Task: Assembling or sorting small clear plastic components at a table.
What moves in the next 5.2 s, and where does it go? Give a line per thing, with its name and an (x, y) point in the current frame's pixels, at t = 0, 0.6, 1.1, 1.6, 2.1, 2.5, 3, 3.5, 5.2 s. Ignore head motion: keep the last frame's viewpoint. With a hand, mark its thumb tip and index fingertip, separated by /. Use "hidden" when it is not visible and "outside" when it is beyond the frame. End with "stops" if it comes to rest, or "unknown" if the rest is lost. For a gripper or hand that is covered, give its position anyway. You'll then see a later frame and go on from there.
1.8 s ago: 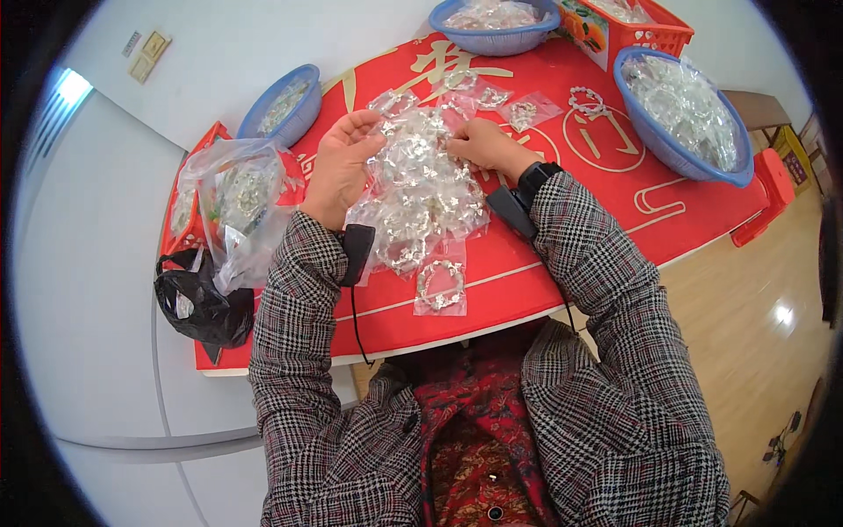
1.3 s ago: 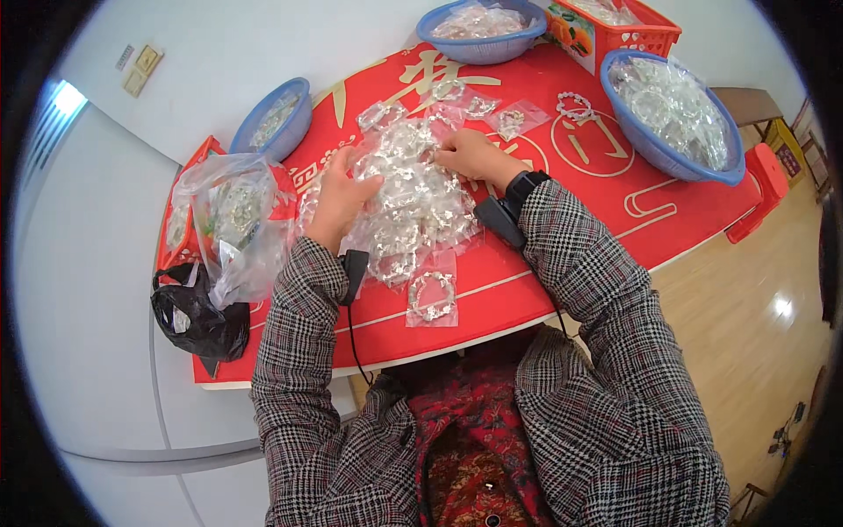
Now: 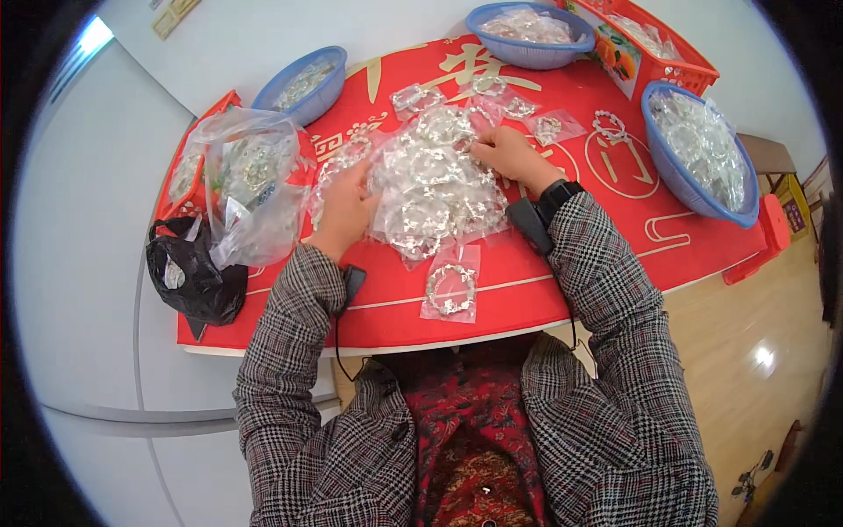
silver bracelet in clear bag: hidden hidden (388, 146) (406, 158) (403, 158) (398, 163) (400, 158) (404, 155) (415, 163)
left hand: (380, 199)/(368, 167) (415, 153)/(400, 141) (366, 152)/(363, 154) (375, 165)/(374, 168) (403, 175)/(404, 170) (401, 178)/(404, 178) (409, 182)/(411, 183) stops
right hand: (473, 149)/(480, 158) (472, 147)/(479, 156) (476, 136)/(483, 138) (442, 163)/(447, 165) (444, 150)/(447, 157) (436, 175)/(443, 178) (443, 152)/(448, 161) (450, 155)/(453, 163) (443, 161)/(440, 157)

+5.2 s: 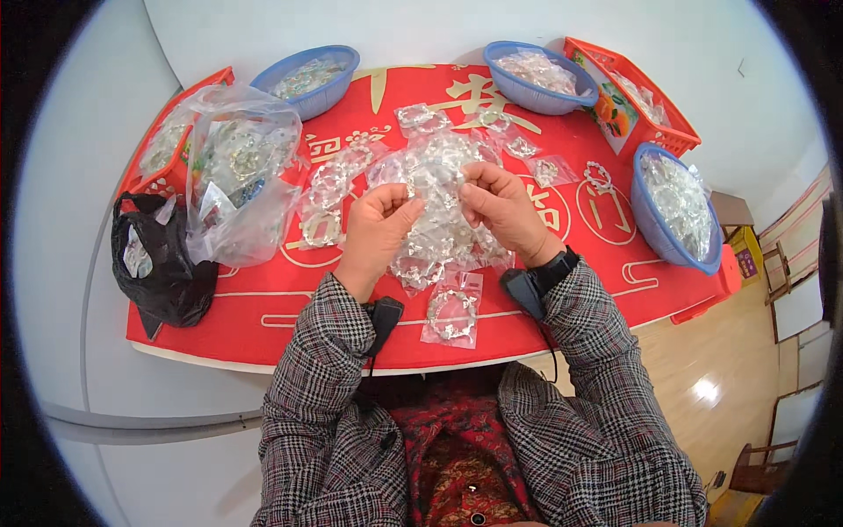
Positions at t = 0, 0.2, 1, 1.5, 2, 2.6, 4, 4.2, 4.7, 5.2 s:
silver bracelet in clear bag: (435, 184) (436, 178) (424, 189) (441, 187) (262, 81) hidden hidden hidden hidden hidden
silver bracelet in clear bag: hidden hidden hidden hidden hidden hidden (415, 177) (419, 182) (424, 188) (423, 222)
left hand: (421, 204)/(421, 198) (422, 204)/(421, 199) (415, 207)/(415, 198) (428, 202)/(424, 191) (256, 120)/(257, 127) (364, 247)/(360, 237) (381, 189)/(381, 185) (393, 196)/(395, 196) (407, 206)/(407, 202) (408, 206)/(412, 209)
right hand: (464, 188)/(460, 183) (463, 188)/(457, 191) (459, 186)/(453, 192) (474, 181)/(467, 185) (491, 169)/(478, 175) (491, 156)/(483, 173) (478, 171)/(470, 179) (468, 179)/(458, 191) (460, 190)/(458, 206) (447, 200)/(449, 209)

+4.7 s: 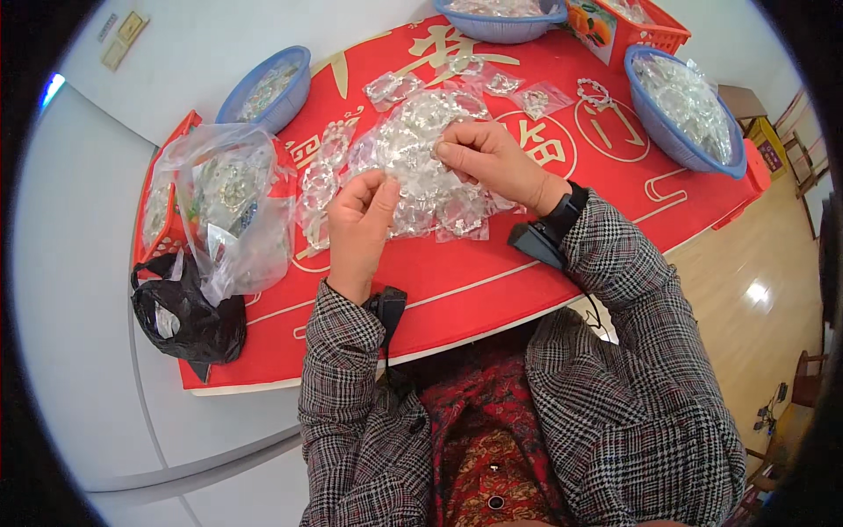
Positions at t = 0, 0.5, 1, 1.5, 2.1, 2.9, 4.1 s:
silver bracelet in clear bag: (403, 161) (413, 196) (398, 190) (403, 167) (407, 168) (226, 161) hidden
left hand: (392, 184)/(392, 179) (393, 185)/(398, 185) (368, 180)/(374, 179) (385, 182)/(388, 188) (401, 193)/(396, 203) (233, 207)/(237, 215) (276, 198)/(290, 210)
right hand: (439, 152)/(444, 168) (430, 166)/(436, 174) (430, 187)/(438, 192) (434, 170)/(445, 176) (437, 185)/(453, 191) (465, 122)/(472, 138) (414, 168)/(418, 169)

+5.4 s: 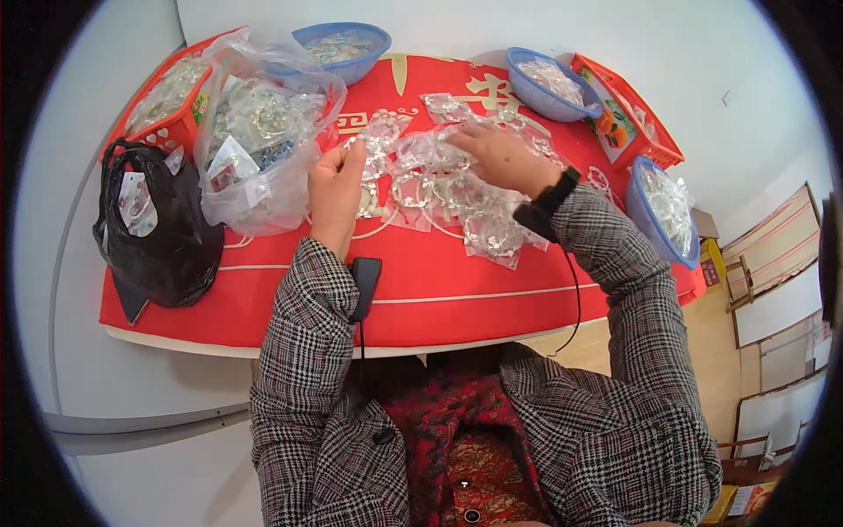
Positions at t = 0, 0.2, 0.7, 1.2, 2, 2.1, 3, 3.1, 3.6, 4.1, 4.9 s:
silver bracelet in clear bag: (429, 150) (416, 156) (429, 160) (424, 199) (423, 180) (423, 180) (421, 184) (411, 171) (657, 169) (666, 194) hidden
left hand: (361, 143)/(366, 165) (362, 141)/(369, 164) (405, 159)/(408, 167) (422, 185)/(421, 188) (410, 179)/(409, 174) (410, 179)/(410, 176) (401, 188)/(396, 196) (399, 187)/(396, 193) (393, 176)/(394, 178) (395, 182)/(397, 184) (376, 170)/(374, 166)
right hand: (477, 163)/(457, 142) (433, 161)/(415, 146) (450, 149)/(443, 153) (453, 174)/(439, 157) (463, 156)/(461, 158) (464, 155)/(461, 157) (454, 167)/(459, 172) (460, 159)/(463, 166) (674, 167)/(668, 171) (688, 200)/(697, 191) (490, 174)/(476, 152)

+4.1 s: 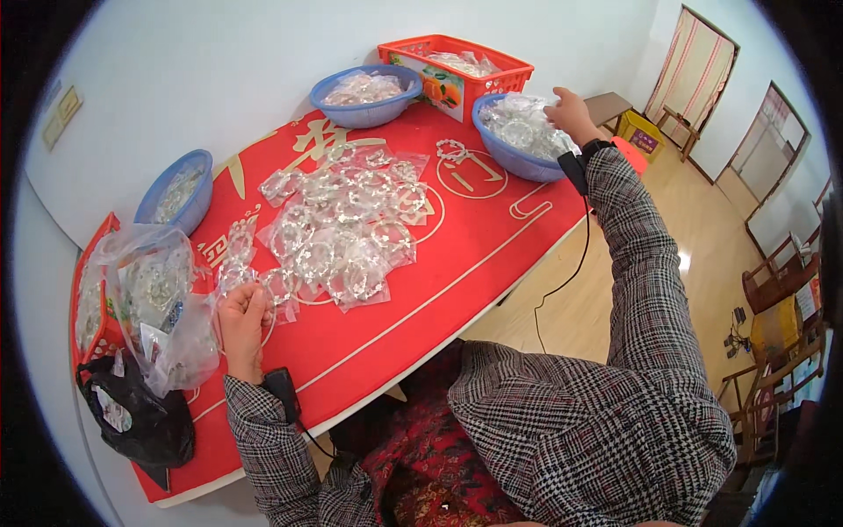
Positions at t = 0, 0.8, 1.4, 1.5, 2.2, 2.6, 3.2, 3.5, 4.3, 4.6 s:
pale bead bracelet in clear bag: (242, 235) (242, 235) (257, 241) (267, 237) (283, 238) (287, 224) (288, 268) (295, 271) (275, 286) (279, 283)
left hand: (258, 289)/(262, 288) (243, 287)/(242, 283) (233, 286)/(234, 282) (234, 284)/(236, 281) (245, 282)/(251, 283) (263, 277)/(267, 274) (281, 284)/(284, 283) (281, 282)/(286, 280) (247, 283)/(259, 294) (254, 279)/(263, 282)
right hand: (549, 104)/(554, 89) (324, 230)/(302, 221) (260, 242)/(248, 242) (275, 234)/(265, 235) (297, 231)/(287, 229) (301, 230)/(300, 232) (302, 244)/(307, 254) (302, 241)/(313, 253) (303, 286)/(317, 287) (309, 276)/(320, 278)

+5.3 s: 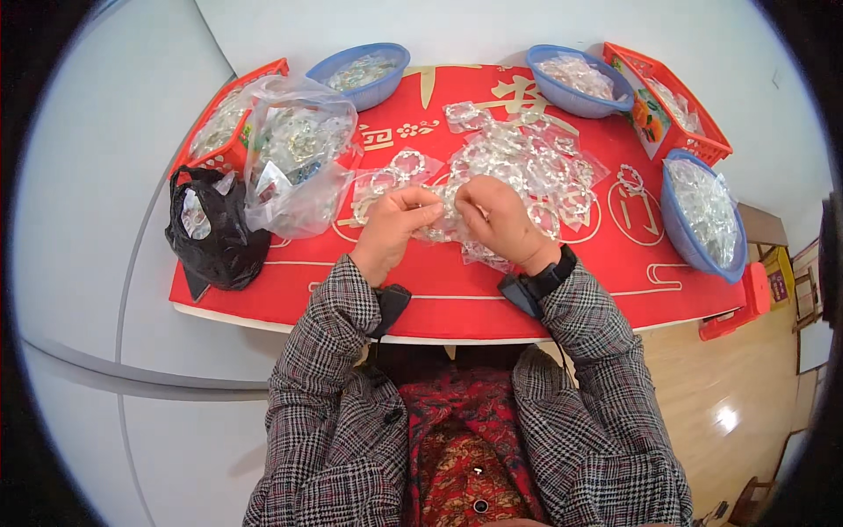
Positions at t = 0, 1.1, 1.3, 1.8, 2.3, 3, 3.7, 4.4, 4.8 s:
pale bead bracelet in clear bag: (445, 211) hidden hidden (445, 232) (441, 224) (227, 112) hidden hidden hidden
silver charm bracelet in clear bag: (468, 116) (468, 116) (468, 116) (468, 116) (468, 116) (468, 116) (468, 116) (464, 118) (453, 83)
left hand: (436, 211)/(440, 208) (404, 220)/(411, 227) (410, 219)/(413, 224) (416, 227)/(424, 227) (416, 221)/(424, 222) (243, 136)/(243, 138) (442, 192)/(446, 195) (446, 208)/(448, 209) (447, 207)/(449, 205)
right hand: (460, 206)/(461, 201) (424, 231)/(433, 223) (427, 233)/(437, 222) (452, 221)/(455, 221) (468, 199)/(467, 207) (480, 187)/(483, 197) (471, 198)/(473, 207) (456, 112)/(476, 105) (466, 87)/(463, 70)

